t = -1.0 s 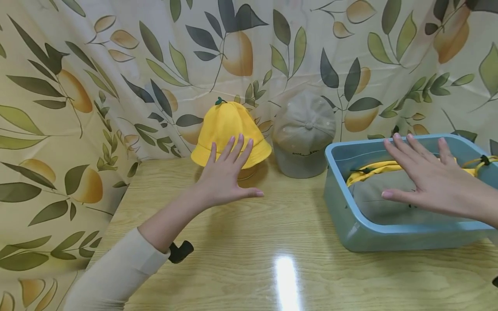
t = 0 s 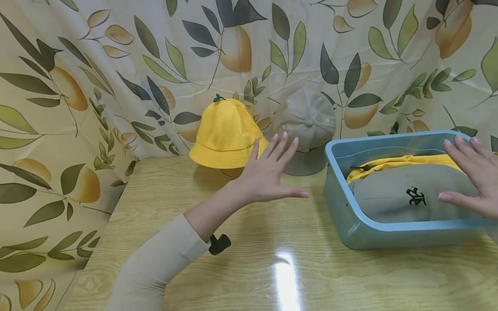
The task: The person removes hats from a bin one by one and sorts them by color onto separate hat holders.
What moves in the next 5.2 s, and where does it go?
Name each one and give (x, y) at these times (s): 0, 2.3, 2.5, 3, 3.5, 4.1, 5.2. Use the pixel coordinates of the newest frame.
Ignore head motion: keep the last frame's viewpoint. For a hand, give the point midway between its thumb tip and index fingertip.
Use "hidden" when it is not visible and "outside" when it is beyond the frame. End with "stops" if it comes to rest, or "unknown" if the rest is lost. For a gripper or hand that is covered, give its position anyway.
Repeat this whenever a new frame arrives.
blue plastic bin: (415, 191) (414, 190) (411, 191) (400, 193) (388, 194) (375, 195) (351, 197)
gray baseball cap with black R: (411, 194) (411, 193) (408, 194) (397, 197) (386, 198) (372, 200) (347, 203)
left hand: (311, 165) (389, 195) (385, 197) unknown

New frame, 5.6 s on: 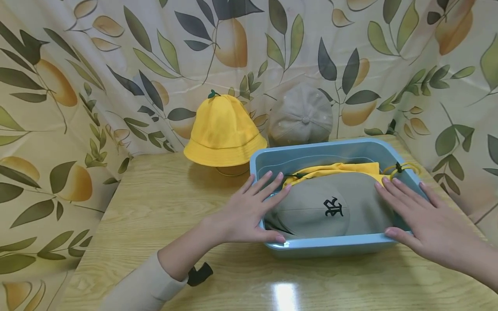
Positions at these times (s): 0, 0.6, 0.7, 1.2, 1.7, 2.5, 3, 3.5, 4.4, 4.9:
blue plastic bin: (336, 198) (321, 198) (319, 198) (310, 199) (300, 200) (290, 200) stops
gray baseball cap with black R: (332, 205) (316, 206) (313, 206) (304, 207) (294, 208) (284, 208) stops
left hand: (297, 211) (277, 212) (275, 212) (263, 213) unknown
right hand: (385, 208) (370, 216) (369, 217) (356, 219) (343, 221) (333, 218) (328, 196) (296, 171) (259, 192) (263, 207)

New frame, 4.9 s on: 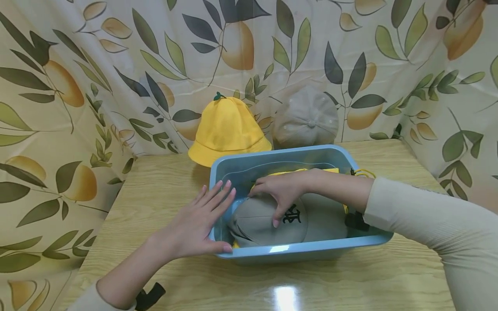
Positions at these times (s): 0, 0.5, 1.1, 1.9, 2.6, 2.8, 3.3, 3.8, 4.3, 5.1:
gray baseball cap with black R: (290, 216) (291, 216) (289, 208) (286, 194) (281, 173) (280, 162) (280, 148) (282, 148) (286, 150) (280, 135)
right hand: (268, 210) (269, 207) (273, 192) (278, 172) (284, 147) (289, 133) (297, 113) (300, 111) (302, 113) (304, 116)

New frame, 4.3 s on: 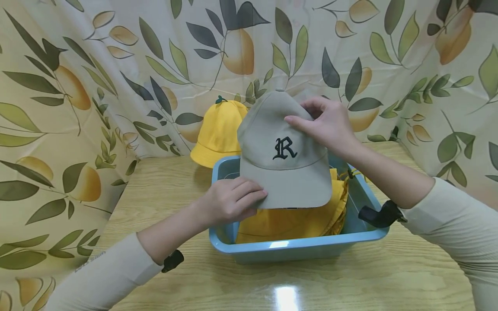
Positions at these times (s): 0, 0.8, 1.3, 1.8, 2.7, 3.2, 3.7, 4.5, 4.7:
gray baseball cap with black R: (283, 149) (276, 133) (278, 112) (284, 75) (309, 68) (307, 97) (309, 113) (308, 118) (310, 118)
left hand: (271, 196) (256, 163) (252, 134) (268, 99) (299, 92) (301, 121) (307, 138) (306, 159) (311, 162)
right hand: (299, 115) (301, 117) (308, 128) (330, 96) (348, 90) (343, 120) (343, 138) (342, 149) (340, 149)

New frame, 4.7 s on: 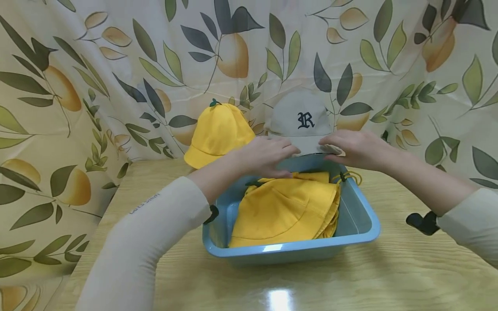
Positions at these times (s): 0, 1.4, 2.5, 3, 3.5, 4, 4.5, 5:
yellow bucket hat with green sprout: (282, 212) (282, 212) (282, 212) (282, 212) (282, 212) (281, 214) (281, 213) (277, 203)
left hand: (304, 165) (237, 188) (240, 213) unknown
right hand: (332, 153) (281, 149) (263, 180) (272, 188) (278, 189) (279, 193) (278, 194) (276, 180)

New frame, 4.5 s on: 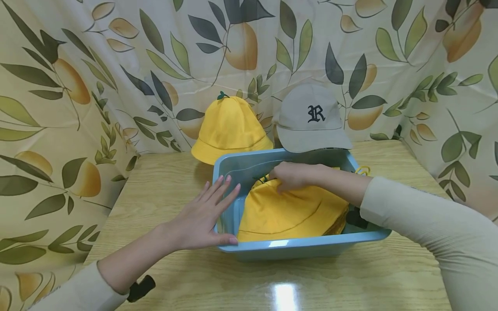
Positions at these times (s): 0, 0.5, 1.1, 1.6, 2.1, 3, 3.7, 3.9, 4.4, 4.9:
yellow bucket hat with green sprout: (290, 210) (288, 200) (293, 167) (298, 148) (297, 144) (293, 165) (268, 195) (266, 191) (270, 183) (271, 174)
left hand: (247, 210) (247, 209) (244, 196) (251, 190) (244, 165) (249, 176) (249, 153) (251, 145) (251, 126) (240, 126)
right hand: (287, 189) (284, 176) (294, 139) (302, 120) (303, 117) (306, 132) (289, 131) (281, 123) (275, 132) (303, 136)

